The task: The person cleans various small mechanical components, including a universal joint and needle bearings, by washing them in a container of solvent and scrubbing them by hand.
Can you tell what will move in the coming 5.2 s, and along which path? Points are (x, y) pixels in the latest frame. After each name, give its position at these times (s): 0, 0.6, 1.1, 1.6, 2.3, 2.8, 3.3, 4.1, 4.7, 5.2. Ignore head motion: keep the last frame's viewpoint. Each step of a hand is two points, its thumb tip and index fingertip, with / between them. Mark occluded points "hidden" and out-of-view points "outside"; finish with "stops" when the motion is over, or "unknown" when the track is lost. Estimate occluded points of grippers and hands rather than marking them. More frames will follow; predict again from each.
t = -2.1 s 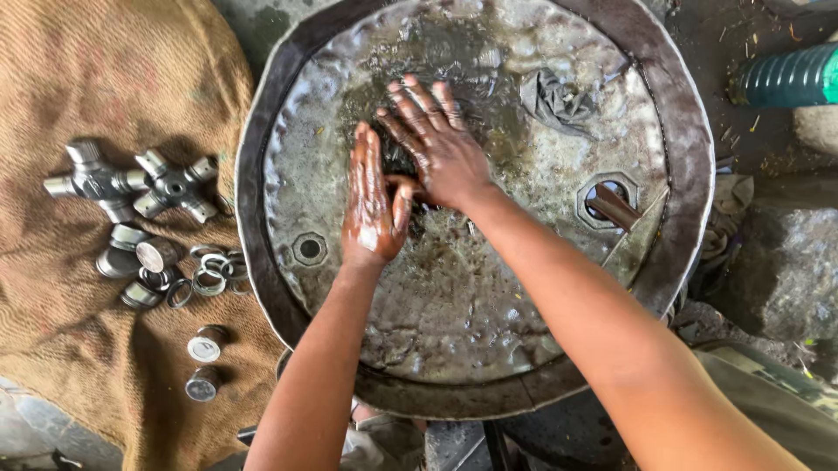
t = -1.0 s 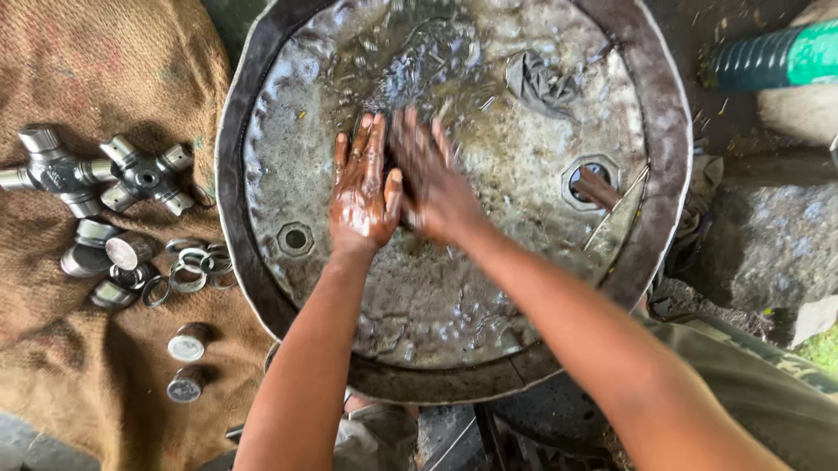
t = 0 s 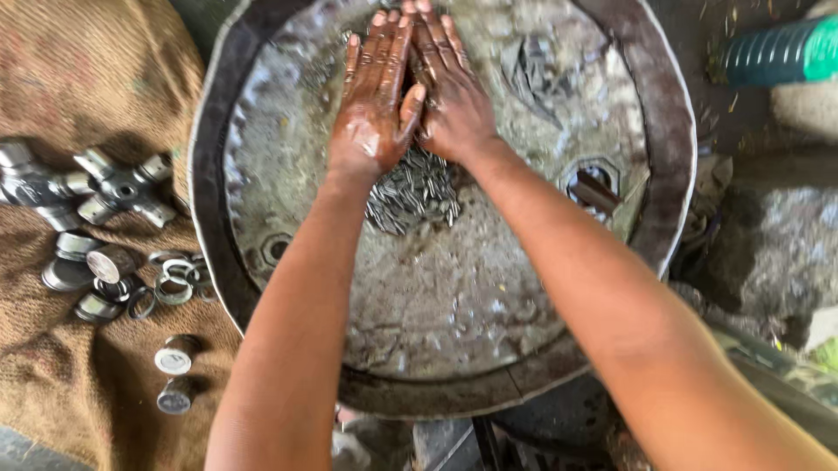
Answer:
bunch of steel needle rollers: (411, 194) (420, 215) (422, 225) (431, 227) (424, 231) (416, 192) (407, 205) (414, 221) (419, 200) (417, 186)
small grey rag: (534, 76) (534, 76) (534, 76) (534, 76) (534, 76) (534, 76) (534, 76) (534, 76) (534, 76) (570, 38)
left hand: (420, 87)/(398, 26) (431, 154)/(400, 93) (432, 171)/(407, 112) (434, 204)/(416, 152) (427, 172)/(405, 119) (379, 127)/(363, 81) (427, 223)/(399, 158) (435, 209)/(410, 150) (412, 193)/(397, 136) (408, 53)/(392, 1)
right hand: (403, 94)/(405, 22) (440, 170)/(412, 117) (437, 187)/(415, 132) (448, 228)/(438, 176) (429, 196)/(418, 145) (426, 114)/(428, 65) (419, 231)/(411, 186) (418, 244)/(419, 179) (426, 190)/(428, 156) (583, 59)/(577, 39)

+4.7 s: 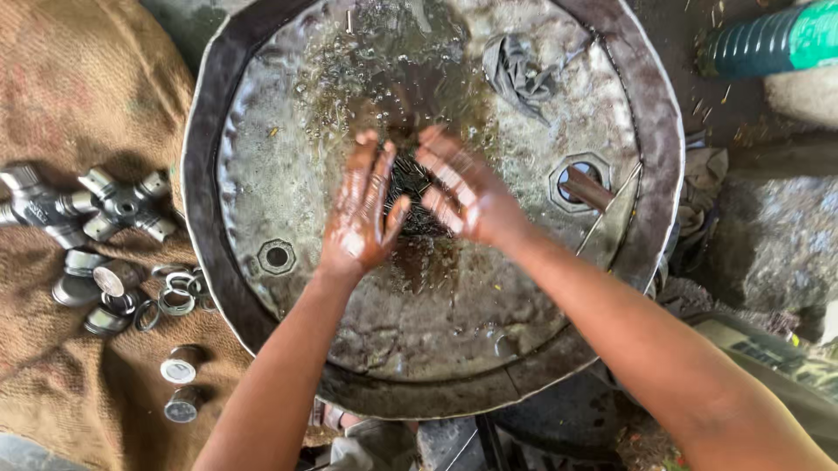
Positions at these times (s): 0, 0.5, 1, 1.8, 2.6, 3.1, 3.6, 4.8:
bunch of steel needle rollers: (416, 196) (414, 182) (438, 217) (409, 192) (422, 192) (417, 201) (340, 189) (433, 240)
small grey rag: (519, 73) (560, 25) (547, 37) stops
left hand: (408, 189)/(391, 132) (400, 46)/outside (416, 243)/(429, 191) (396, 205)/(371, 154) (397, 207)/(369, 154) (377, 200)/(363, 146) (258, 168)/(254, 149) (385, 180)/(424, 161)
right hand: (422, 186)/(423, 152) (579, 46)/(572, 26) (420, 238)/(452, 154) (442, 174)/(446, 174) outside (430, 243)/(448, 147) (349, 234)/(327, 191) (471, 246)/(446, 238)

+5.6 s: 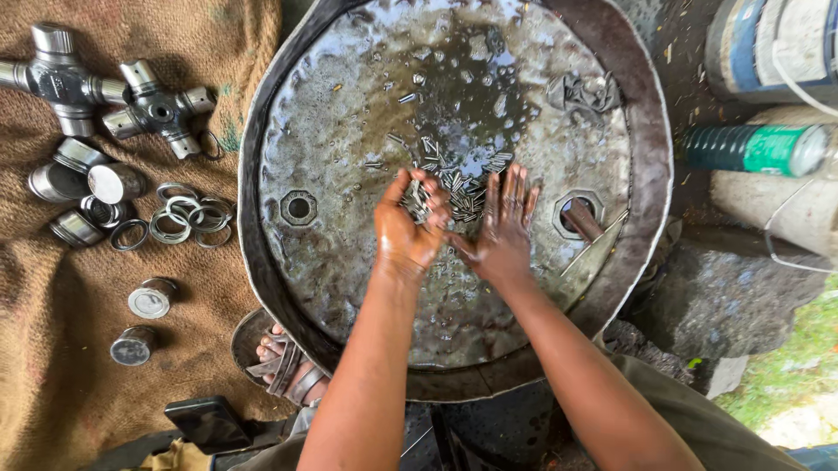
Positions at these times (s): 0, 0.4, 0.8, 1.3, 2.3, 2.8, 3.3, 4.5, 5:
bunch of steel needle rollers: (426, 199) (363, 157) (394, 178) (433, 198) (410, 186) (410, 186) (445, 201) (409, 181) (436, 195)
left hand: (402, 172)/(416, 181) (337, 128)/(353, 132) (380, 151)/(391, 156) (420, 166)/(437, 176) (400, 151)/(417, 167) (400, 155)/(412, 166) (436, 168)/(447, 175) (396, 150)/(408, 162) (425, 166)/(439, 177)
right hand: (445, 233)/(499, 174) (375, 135)/(394, 65) (452, 232)/(429, 202) (471, 206)/(467, 198) (379, 132)/(402, 66) (483, 238)/(462, 222) (473, 229)/(466, 203) (477, 220)/(455, 190) (470, 202)/(470, 191)

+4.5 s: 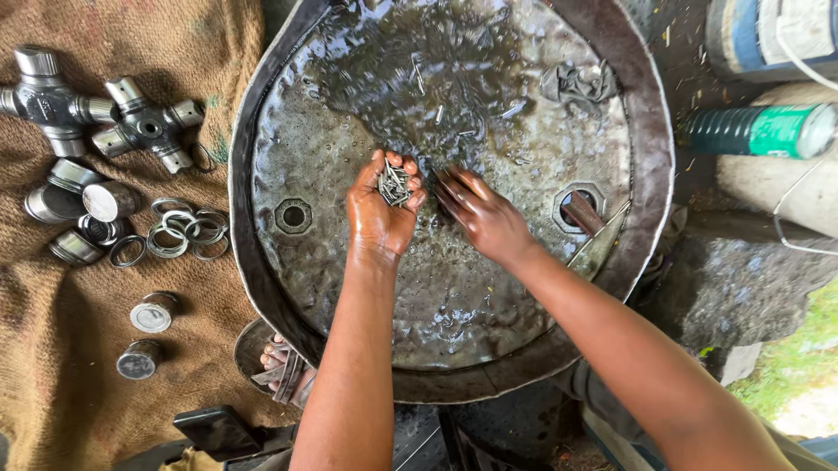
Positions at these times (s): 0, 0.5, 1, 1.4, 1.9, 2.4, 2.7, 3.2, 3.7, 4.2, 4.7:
bunch of steel needle rollers: (393, 183) (422, 195) (409, 193) (376, 173) (400, 186) (424, 196) (417, 201) (375, 164) (402, 183) (427, 190) (407, 190)
left hand: (377, 152)/(390, 164) (409, 166)/(424, 177) (402, 159)/(416, 176) (361, 144)/(376, 155) (389, 158)/(400, 168) (416, 167)/(427, 176) (413, 170)/(422, 187) (361, 131)/(372, 150) (392, 152)/(403, 166) (417, 157)/(432, 174) (396, 152)/(408, 172)
right hand: (466, 218)/(442, 189) (456, 200)/(456, 189) (456, 199)/(514, 151) (368, 97)/(385, 38) (485, 221)/(460, 209) (453, 213)/(453, 201) (482, 197)/(489, 176) (392, 217)/(398, 171) (481, 266)/(466, 250) (470, 204)/(466, 194) (464, 236)/(454, 218)

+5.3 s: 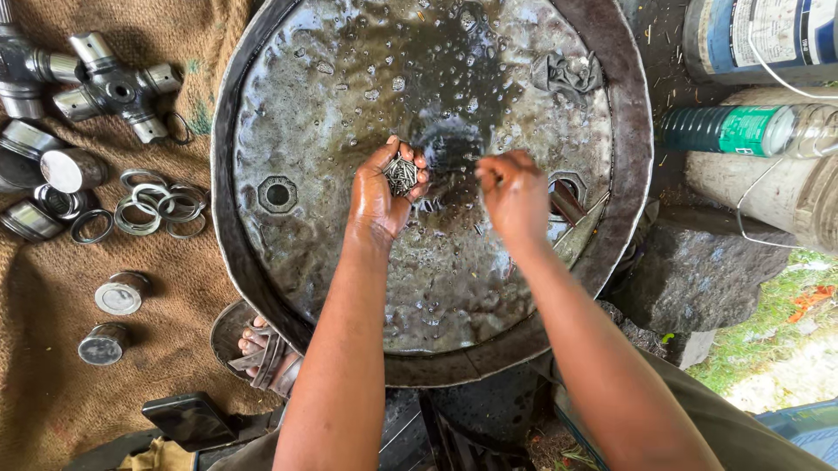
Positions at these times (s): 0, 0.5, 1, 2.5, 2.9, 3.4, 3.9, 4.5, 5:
bunch of steel needle rollers: (401, 175) (401, 172) (401, 175) (358, 167) (354, 167) (372, 177) (468, 232) (538, 281) hidden
small grey rag: (566, 73) (566, 73) (566, 73) (421, 153) (464, 164) (523, 180) (592, 198) (654, 452) hidden
left hand: (391, 138)/(402, 156) (390, 135)/(402, 152) (391, 138)/(403, 155) (341, 123)/(355, 146) (338, 125)/(352, 147) (364, 135)/(375, 157) (455, 182)/(476, 195) (538, 201)/(559, 223) (585, 212)/(629, 180)
right hand: (476, 175)/(479, 169) (475, 162)/(479, 160) (440, 186)/(440, 184) (403, 204)/(381, 165) (407, 156)/(380, 109) (431, 204)/(411, 167) (604, 163)/(590, 157) outside/(629, 450) (634, 310)/(618, 258)

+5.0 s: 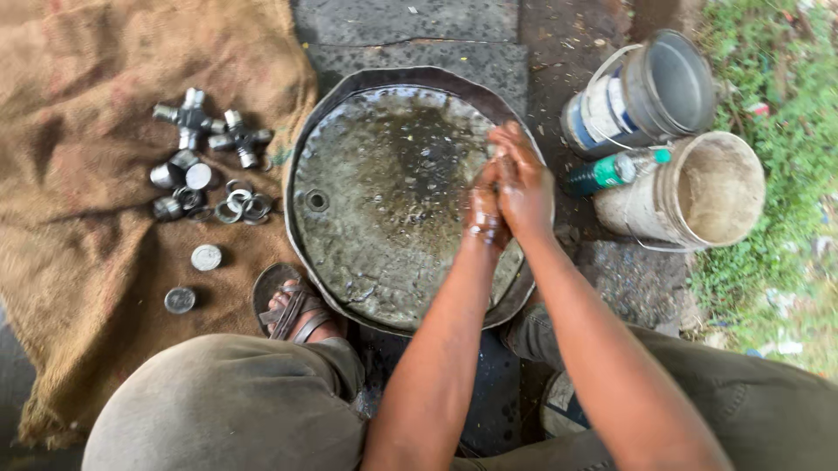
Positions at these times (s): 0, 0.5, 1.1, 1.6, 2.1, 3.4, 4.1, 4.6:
left hand: (494, 157)/(511, 147) (543, 143)/(519, 112) (511, 140)/(493, 118) (465, 145)/(462, 129) (454, 151)/(450, 138) (453, 154)/(458, 147) (451, 154)/(454, 147) (453, 154)/(446, 143)
right hand: (504, 150)/(496, 137) (540, 139)/(519, 106) (492, 140)/(478, 125) (471, 143)/(474, 151) (442, 149)/(444, 143) (449, 149)/(446, 149) (447, 152)/(442, 152) (452, 151)/(454, 159)

